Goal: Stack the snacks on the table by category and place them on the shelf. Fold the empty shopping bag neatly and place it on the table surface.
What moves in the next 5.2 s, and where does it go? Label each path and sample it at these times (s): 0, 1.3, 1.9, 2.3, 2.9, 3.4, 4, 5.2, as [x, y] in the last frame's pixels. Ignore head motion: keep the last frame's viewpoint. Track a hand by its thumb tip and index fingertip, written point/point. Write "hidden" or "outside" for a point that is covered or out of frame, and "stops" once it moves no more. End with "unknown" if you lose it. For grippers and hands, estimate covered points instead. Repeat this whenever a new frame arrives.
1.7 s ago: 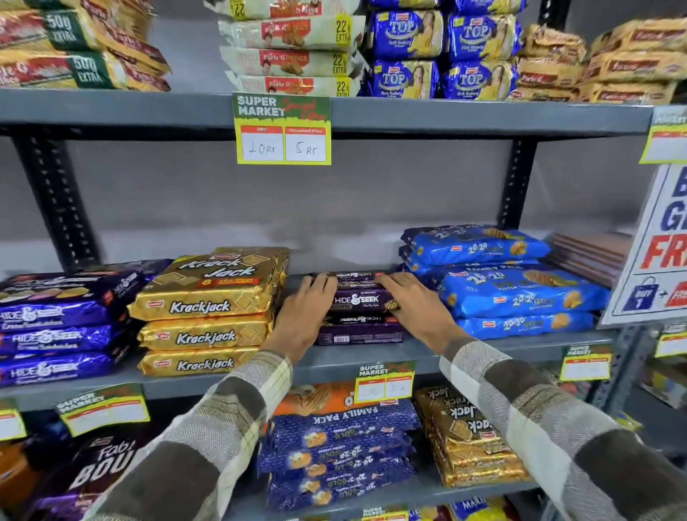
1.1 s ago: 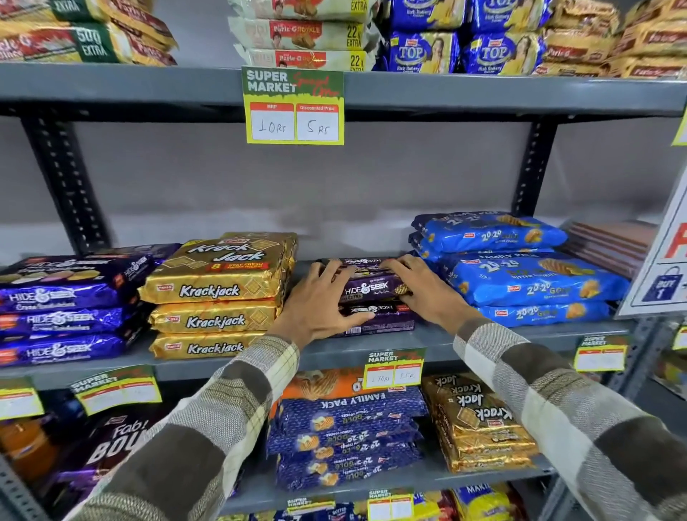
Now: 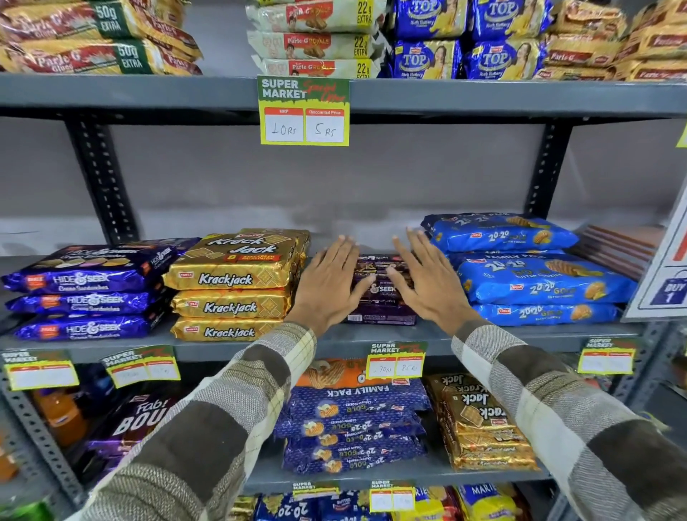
right hand: [390, 266]/[399, 232] outside unknown

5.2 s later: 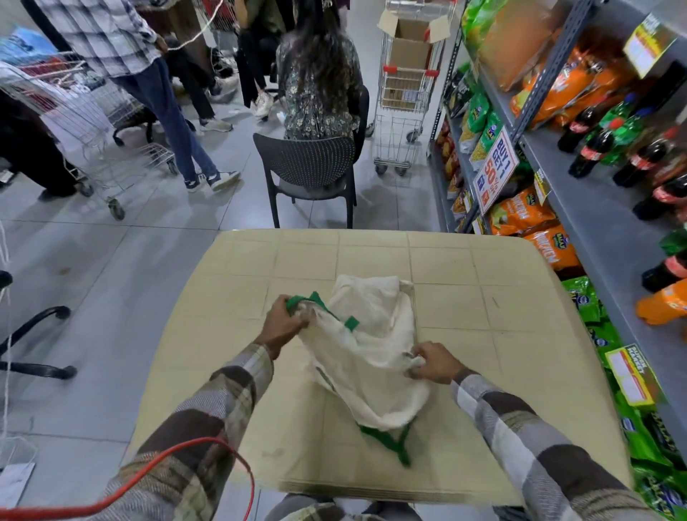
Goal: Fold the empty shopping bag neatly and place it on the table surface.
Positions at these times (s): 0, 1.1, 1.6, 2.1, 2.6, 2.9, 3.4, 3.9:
cream cloth shopping bag with green handles: [365, 352] [334, 316] [342, 207] [350, 210] [355, 318] [355, 353] [355, 383] [353, 355]
left hand: [304, 321]/[296, 305] [235, 266]/[247, 251] [216, 128]/[218, 119] [230, 186]/[237, 173] [260, 361]/[267, 346] [250, 430]/[262, 422] [255, 471]/[260, 461] [259, 389]/[262, 392]
right hand: [407, 371]/[412, 356] [422, 291]/[428, 290] [457, 138]/[462, 131] [475, 200]/[468, 196] [469, 367]/[456, 357] [457, 434]/[454, 424] [482, 478]/[471, 470] [478, 389]/[470, 379]

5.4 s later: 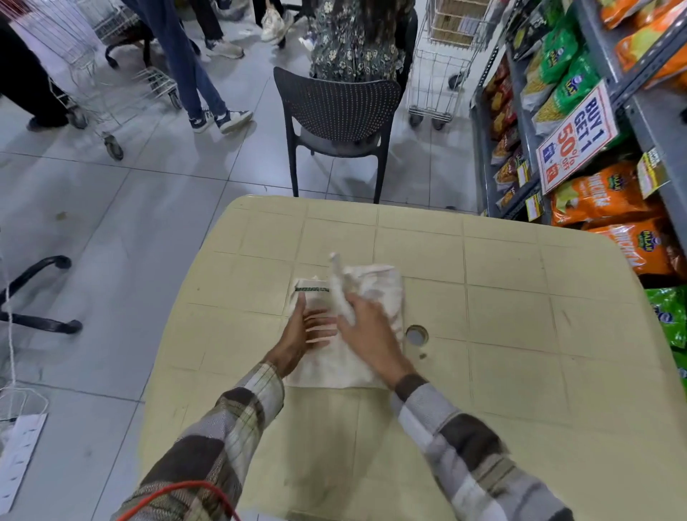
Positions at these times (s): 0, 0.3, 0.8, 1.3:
cream cloth shopping bag with green handles: [346, 325] [337, 334] [337, 337] [393, 257]
left hand: [302, 290]/[331, 313] [303, 322]/[293, 311] [312, 329]/[294, 330] [367, 250]/[353, 225]
right hand: [335, 319]/[331, 305] [317, 348]/[312, 338] [366, 341]/[373, 307] [427, 259]/[434, 237]

